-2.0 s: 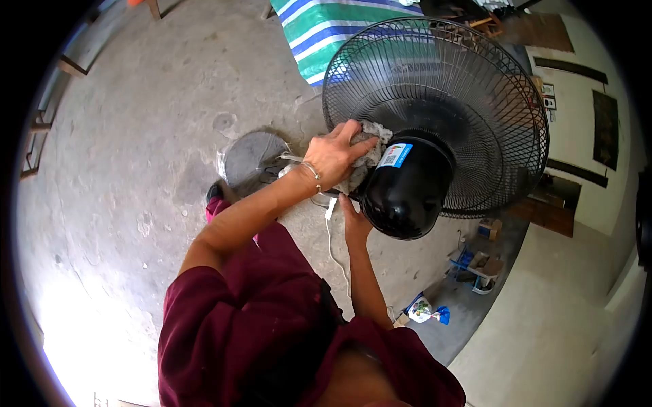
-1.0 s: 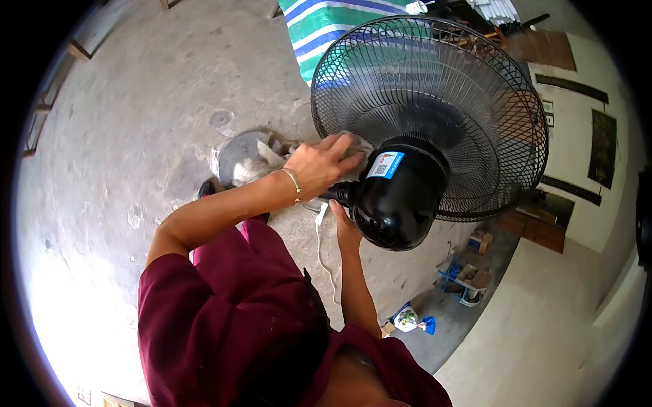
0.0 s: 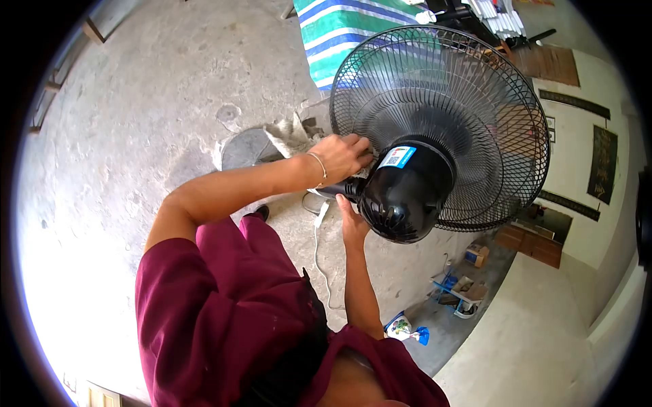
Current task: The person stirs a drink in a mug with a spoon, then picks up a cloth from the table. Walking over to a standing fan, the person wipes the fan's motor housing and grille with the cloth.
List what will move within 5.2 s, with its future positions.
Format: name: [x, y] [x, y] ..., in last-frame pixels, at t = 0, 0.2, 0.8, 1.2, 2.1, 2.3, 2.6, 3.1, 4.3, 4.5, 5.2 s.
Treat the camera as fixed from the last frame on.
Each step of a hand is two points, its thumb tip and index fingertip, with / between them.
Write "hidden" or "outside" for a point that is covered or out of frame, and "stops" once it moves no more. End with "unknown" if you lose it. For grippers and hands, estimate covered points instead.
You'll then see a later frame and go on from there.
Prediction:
grey cloth: [295, 137] [269, 144] [288, 141] [283, 150] [289, 151] [297, 143] [276, 144] [290, 143] [379, 128] [377, 130] [394, 127]
black standing fan: [420, 158] [419, 158] [420, 158] [419, 156] [422, 157] [420, 156] [420, 157] [419, 157] [415, 153] [413, 148] [405, 144]
left hand: [348, 167]/[369, 154] [319, 167]/[338, 154] [346, 166]/[366, 157] [343, 164]/[365, 156] [337, 167]/[367, 156] [348, 167]/[370, 157] [325, 166]/[348, 156] [338, 167]/[358, 155] [361, 141]/[382, 118] [363, 136]/[376, 108] [381, 138]/[394, 112]
right hand: [340, 196]/[351, 186] [337, 197]/[348, 188] [336, 196]/[351, 185] [336, 195]/[350, 185] [338, 195]/[347, 185] [340, 194]/[348, 185] [339, 195]/[350, 185] [338, 195]/[350, 185] [331, 197]/[341, 186] [331, 196]/[342, 187] [331, 194]/[337, 185]

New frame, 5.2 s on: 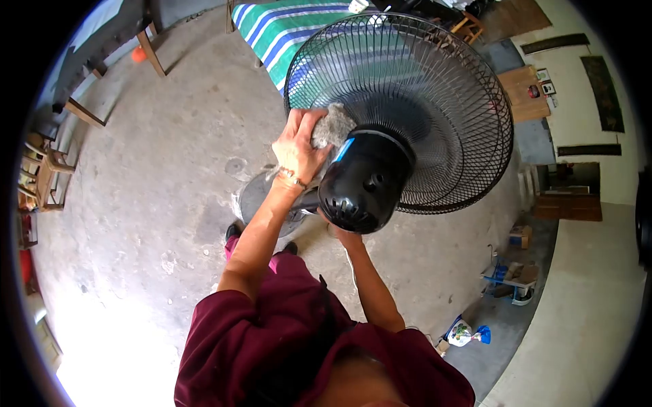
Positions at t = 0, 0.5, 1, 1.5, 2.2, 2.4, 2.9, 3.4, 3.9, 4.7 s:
grey cloth: [332, 128] [294, 130] [339, 120] [312, 120] [289, 112] [330, 135] [338, 135] [346, 134] [355, 122] [315, 129]
left hand: [328, 143]/[323, 115] [289, 120]/[266, 102] [335, 126]/[330, 102] [308, 129]/[301, 104] [286, 115]/[273, 92] [319, 148]/[326, 119] [338, 148]/[344, 118] [344, 145]/[353, 115] [350, 134]/[353, 103] [318, 109]/[317, 78]
right hand: [326, 211]/[328, 201] [325, 211]/[332, 196] [324, 203]/[340, 185] [324, 211]/[340, 191] [326, 213]/[344, 190] [324, 212]/[344, 191] [328, 217]/[351, 193] [320, 210]/[339, 188] stops

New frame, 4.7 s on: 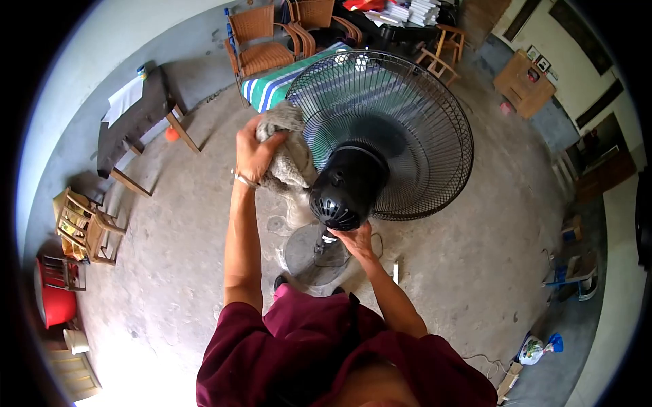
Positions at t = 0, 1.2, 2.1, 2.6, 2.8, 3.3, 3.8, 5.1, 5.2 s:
grey cloth: [288, 151] [292, 183] [298, 177] [335, 132] [342, 128] [309, 175] [340, 160] [320, 253] [322, 254]
black standing fan: [360, 157] [362, 152] [362, 152] [372, 151] [371, 149] [363, 155] stops
left hand: [285, 136]/[280, 117] [317, 161]/[327, 137] [358, 161]/[369, 145] [384, 170]/[388, 162] [390, 170]/[389, 161] [326, 157]/[331, 144] [353, 159]/[366, 139] [336, 239]/[340, 222] [339, 237]/[341, 220]
right hand: [330, 227]/[344, 206] [331, 226]/[344, 207] [332, 226]/[350, 207] [336, 223]/[355, 209] [336, 225]/[353, 208] [337, 227]/[353, 208] [336, 227]/[354, 208] [342, 244]/[353, 225] [331, 246]/[348, 224]

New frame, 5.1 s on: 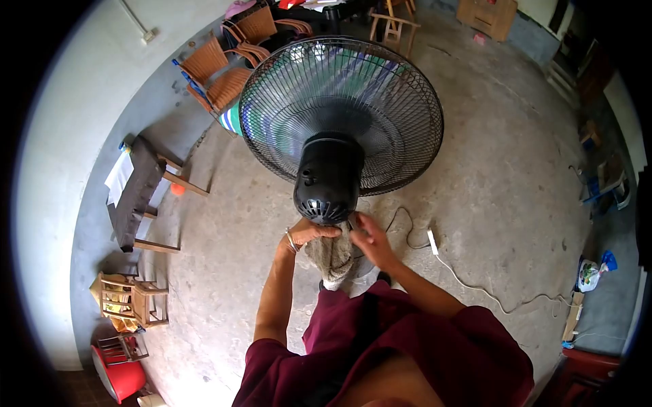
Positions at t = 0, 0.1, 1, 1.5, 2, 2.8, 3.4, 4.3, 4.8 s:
grey cloth: [330, 252] [331, 253] [340, 141] [385, 199] [346, 144] [349, 138] [342, 147] [282, 145] [340, 125]
left hand: [340, 234]/[340, 215] [341, 232]/[341, 213] [353, 220]/[342, 199] [350, 220]/[341, 204] [349, 221]/[340, 200] [349, 220]/[332, 199] [347, 220]/[320, 197] stops
right hand: [349, 237]/[355, 214] [336, 243]/[346, 215] [350, 140]/[336, 127] [379, 181]/[379, 168] [352, 149]/[345, 130] [348, 128]/[345, 117] [333, 104]/[321, 91] [287, 145]/[282, 147] [337, 95]/[324, 81]

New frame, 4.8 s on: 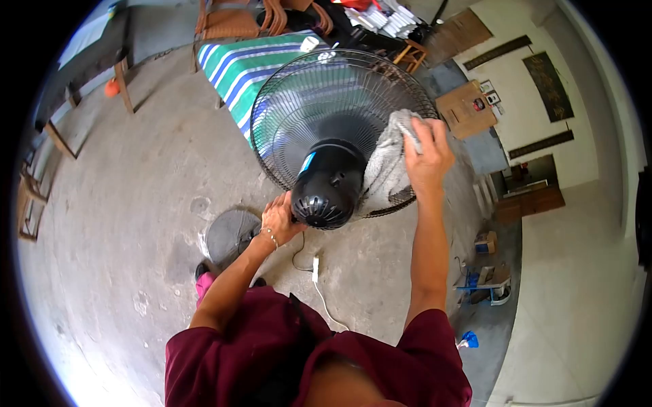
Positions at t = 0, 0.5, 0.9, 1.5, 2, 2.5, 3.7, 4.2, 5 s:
grey cloth: [390, 158] [416, 148] [393, 207] [291, 251] [268, 286] [318, 277] [419, 142] [430, 140] [390, 139]
left hand: [301, 228]/[294, 192] [300, 224]/[289, 194] [297, 227]/[290, 198] [278, 214]/[279, 201] [300, 221]/[292, 201] [301, 225]/[292, 200] [301, 222]/[297, 200] [298, 224]/[295, 200] [296, 223]/[289, 199]
right hand: [405, 136]/[411, 122] [445, 114]/[459, 106] [432, 199]/[433, 184] [322, 233]/[308, 226] [282, 271]/[272, 274] [333, 271]/[325, 270] [436, 129]/[438, 122] [447, 126]/[449, 123] [392, 132]/[401, 126]

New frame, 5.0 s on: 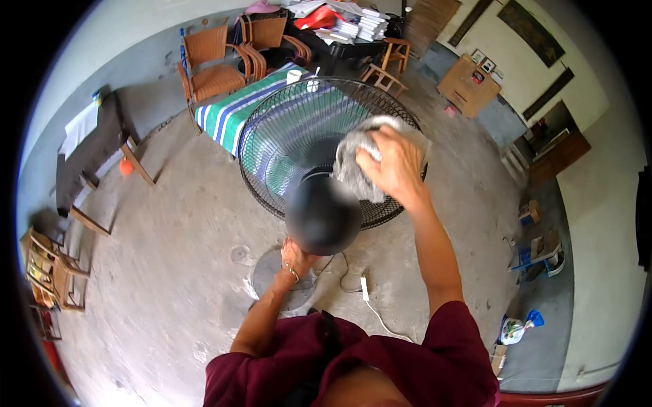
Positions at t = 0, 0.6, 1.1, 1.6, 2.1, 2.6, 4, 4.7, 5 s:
grey cloth: [365, 158] [331, 167] [295, 131] [274, 143] [268, 160] [297, 166] [277, 174] [282, 149] [376, 163]
black standing fan: [329, 175] [332, 178] [334, 179] [335, 185] [343, 186] stops
right hand: [362, 151]/[372, 140] [326, 157]/[340, 145] [288, 107]/[306, 96] [247, 154]/[256, 142] [257, 144]/[274, 138] [285, 151]/[297, 154] [268, 159]/[283, 152] [274, 119]/[291, 128] [396, 146]/[399, 154]

